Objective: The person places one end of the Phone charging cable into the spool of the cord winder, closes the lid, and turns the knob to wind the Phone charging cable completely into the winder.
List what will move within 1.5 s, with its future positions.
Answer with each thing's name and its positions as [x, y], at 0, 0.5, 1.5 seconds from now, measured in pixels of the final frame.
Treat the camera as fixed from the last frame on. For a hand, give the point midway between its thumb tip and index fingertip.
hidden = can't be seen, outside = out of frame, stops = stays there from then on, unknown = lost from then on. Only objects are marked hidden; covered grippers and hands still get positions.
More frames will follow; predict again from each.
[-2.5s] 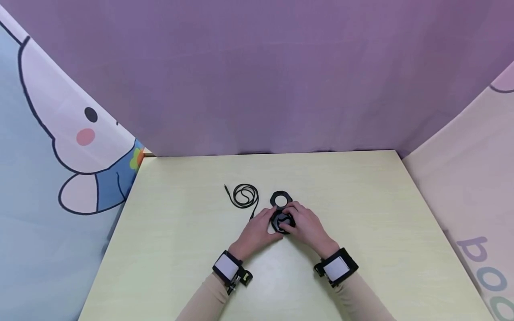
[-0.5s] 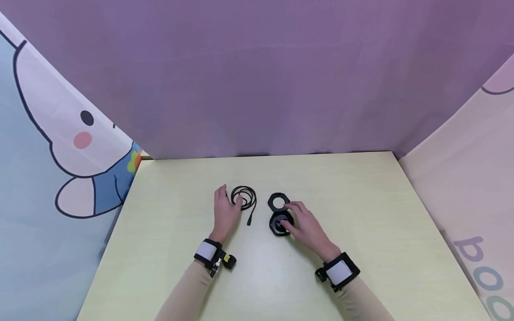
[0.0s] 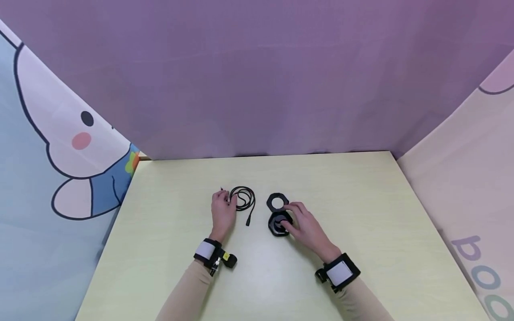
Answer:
right hand: [282, 215] [281, 215] [273, 200]

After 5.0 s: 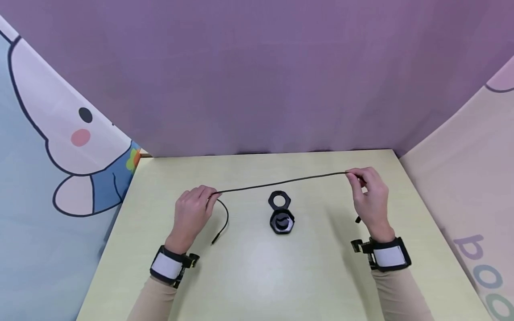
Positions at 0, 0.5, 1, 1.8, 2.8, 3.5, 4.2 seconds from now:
black phone charging cable: [263, 185] [266, 186] [265, 186] [263, 193] [263, 218] stops
left hand: [216, 194] [214, 192] [203, 193] [202, 196] [216, 218] [242, 212] [275, 212]
right hand: [347, 174] [356, 174] [371, 172] [375, 173] [343, 183] [317, 191] [289, 207]

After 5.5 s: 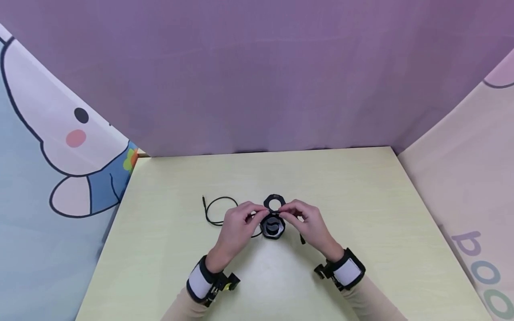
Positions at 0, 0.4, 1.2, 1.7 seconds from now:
black phone charging cable: [255, 235] [250, 236] [241, 237] [243, 241]
left hand: [267, 214] [263, 211] [250, 221] [249, 222]
right hand: [278, 214] [281, 213] [279, 223] [275, 224]

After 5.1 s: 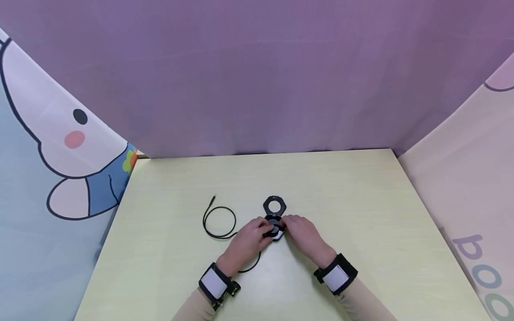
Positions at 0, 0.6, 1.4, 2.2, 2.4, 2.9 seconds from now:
left hand: [272, 233] [272, 233] [265, 226] stops
right hand: [283, 227] [271, 229] stops

